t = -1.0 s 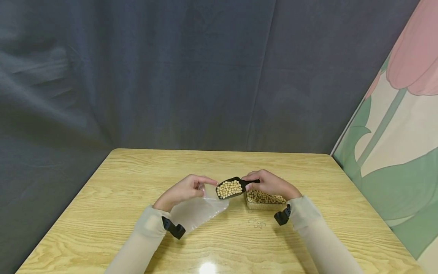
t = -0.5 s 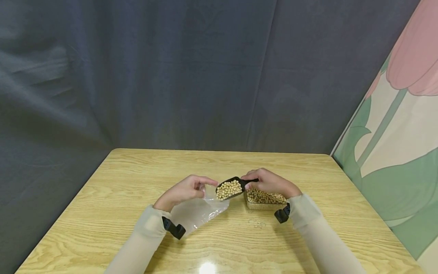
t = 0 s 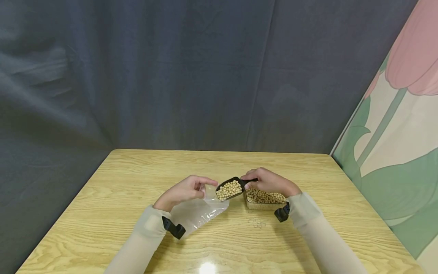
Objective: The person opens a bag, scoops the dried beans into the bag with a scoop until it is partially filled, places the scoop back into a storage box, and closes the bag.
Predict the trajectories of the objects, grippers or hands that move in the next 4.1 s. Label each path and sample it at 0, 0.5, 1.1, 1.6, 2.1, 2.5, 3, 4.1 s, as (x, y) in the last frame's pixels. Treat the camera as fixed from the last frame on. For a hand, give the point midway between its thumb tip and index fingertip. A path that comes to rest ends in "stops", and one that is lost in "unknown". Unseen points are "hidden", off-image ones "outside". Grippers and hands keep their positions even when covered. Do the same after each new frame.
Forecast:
black plastic scoop: (232, 188) (232, 188) (232, 187) (233, 186) (233, 186) (233, 186) (233, 185) (260, 176)
right hand: (247, 184) (247, 184) (247, 182) (246, 182) (246, 182) (246, 183) (246, 183) (275, 175)

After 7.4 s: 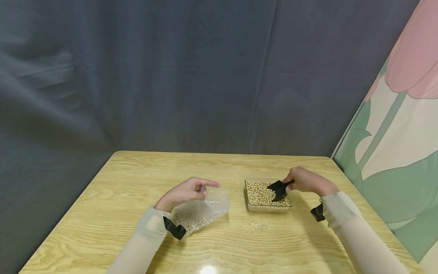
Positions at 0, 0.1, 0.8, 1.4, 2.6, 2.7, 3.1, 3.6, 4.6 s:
right hand: (288, 188) (288, 188) (286, 188) (282, 189) (280, 190) (279, 191) (277, 190) (279, 189) (280, 187)

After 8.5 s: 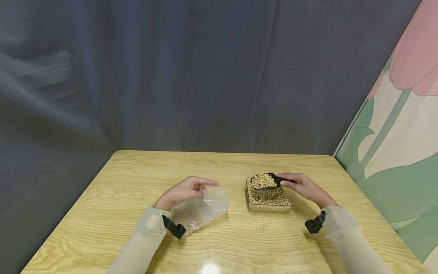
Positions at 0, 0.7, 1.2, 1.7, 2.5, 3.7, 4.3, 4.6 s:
black plastic scoop: (267, 181) (257, 182) (248, 184) (238, 185) (234, 188) stops
right hand: (283, 178) (273, 179) (264, 180) (254, 180) (249, 182) stops

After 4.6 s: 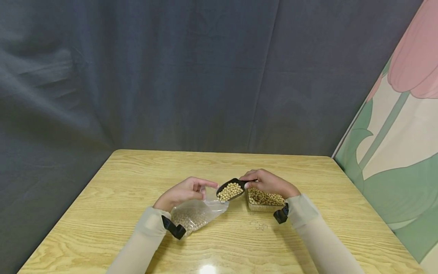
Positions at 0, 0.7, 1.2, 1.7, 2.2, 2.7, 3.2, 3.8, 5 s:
black plastic scoop: (233, 189) (232, 189) (232, 190) (232, 189) (232, 189) (231, 189) (232, 188) (236, 185) (269, 178)
right hand: (247, 184) (246, 183) (245, 183) (245, 183) (245, 183) (243, 183) (244, 182) (250, 179) (284, 175)

